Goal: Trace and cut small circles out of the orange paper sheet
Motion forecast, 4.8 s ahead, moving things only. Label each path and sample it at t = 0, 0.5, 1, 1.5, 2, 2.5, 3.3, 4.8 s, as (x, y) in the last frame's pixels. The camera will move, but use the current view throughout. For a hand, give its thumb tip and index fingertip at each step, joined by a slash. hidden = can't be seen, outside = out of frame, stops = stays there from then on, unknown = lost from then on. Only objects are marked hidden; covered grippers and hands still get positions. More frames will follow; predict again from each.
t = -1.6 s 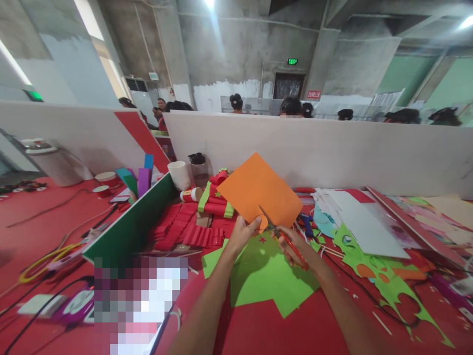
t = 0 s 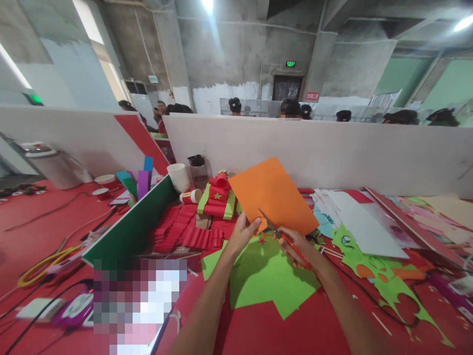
orange paper sheet: (272, 197) (276, 201) (277, 201) (280, 204) (282, 206) stops
left hand: (263, 219)/(259, 211) (262, 216)/(258, 204) (264, 218)/(259, 207) (265, 219)/(262, 207) (263, 218)/(260, 211) (264, 218)/(260, 211) (260, 216)/(254, 201) (265, 217)/(258, 204)

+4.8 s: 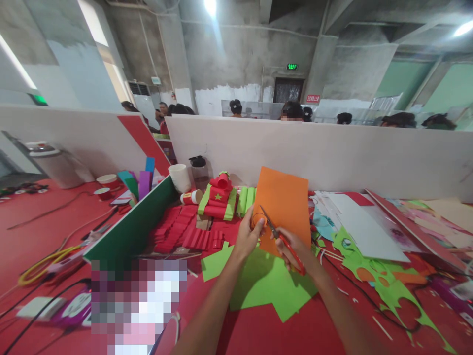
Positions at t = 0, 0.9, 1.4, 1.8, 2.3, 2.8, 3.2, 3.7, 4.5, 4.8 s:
orange paper sheet: (283, 209) (287, 223) (292, 221) (298, 222) (297, 218) (288, 223) (281, 231) (273, 244) stops
left hand: (266, 218)/(258, 205) (265, 219)/(255, 202) (265, 220)/(256, 203) (267, 223)/(261, 204) (267, 223)/(259, 204) (266, 222)/(260, 206) (264, 217)/(255, 207) (264, 217)/(256, 211) (267, 220)/(258, 215) (268, 221)/(262, 218)

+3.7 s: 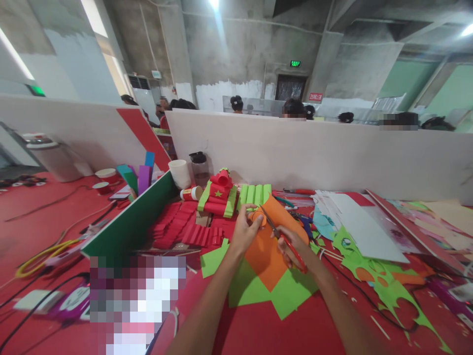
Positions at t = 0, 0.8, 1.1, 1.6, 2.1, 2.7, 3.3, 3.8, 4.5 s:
orange paper sheet: (273, 243) (275, 240) (275, 240) (276, 237) (280, 235) (280, 235) (278, 238) (274, 241) (272, 243)

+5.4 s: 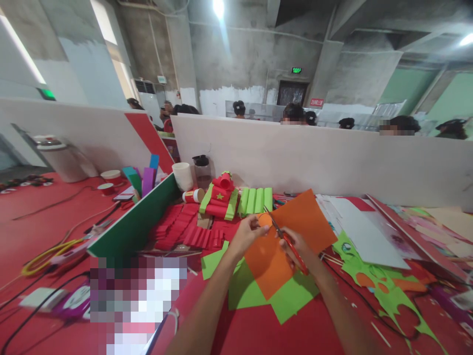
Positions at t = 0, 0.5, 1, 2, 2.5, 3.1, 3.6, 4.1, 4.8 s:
orange paper sheet: (283, 242) (280, 241) (275, 244) stops
left hand: (272, 228)/(266, 225) (268, 219)/(266, 223) (270, 222)/(267, 225) (267, 218)/(267, 219) stops

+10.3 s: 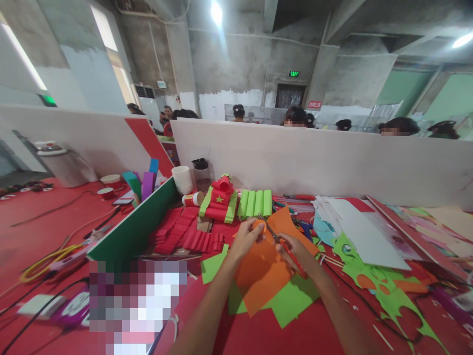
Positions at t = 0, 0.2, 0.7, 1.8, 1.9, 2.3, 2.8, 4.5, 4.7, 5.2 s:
orange paper sheet: (270, 257) (269, 261) (269, 261) (267, 263) (269, 265) (269, 269) (273, 272) (347, 265) stops
orange-handled scissors: (277, 239) (278, 240) (279, 237) (294, 234) (302, 228) (311, 227) (314, 222) (297, 265) stops
small orange paper circle: (259, 226) (260, 228) (259, 230) (253, 231) (254, 232) (258, 237) (255, 232) (250, 240) stops
left hand: (267, 224)/(264, 231) (268, 226)/(265, 233) (268, 227)/(263, 234) (255, 234)/(258, 234) (256, 233)/(258, 233) (266, 240)/(262, 240) (264, 232)/(258, 230) (250, 244)/(253, 240) (247, 244)/(255, 236) (248, 243)/(256, 235)
right hand: (272, 246)/(273, 245) (273, 246)/(273, 245) (272, 244)/(274, 242) (285, 241)/(286, 234) (291, 235)/(291, 227) (297, 234)/(298, 223) (302, 230)/(305, 221) (267, 249)/(265, 238) (262, 251)/(262, 241) (265, 242)/(258, 233)

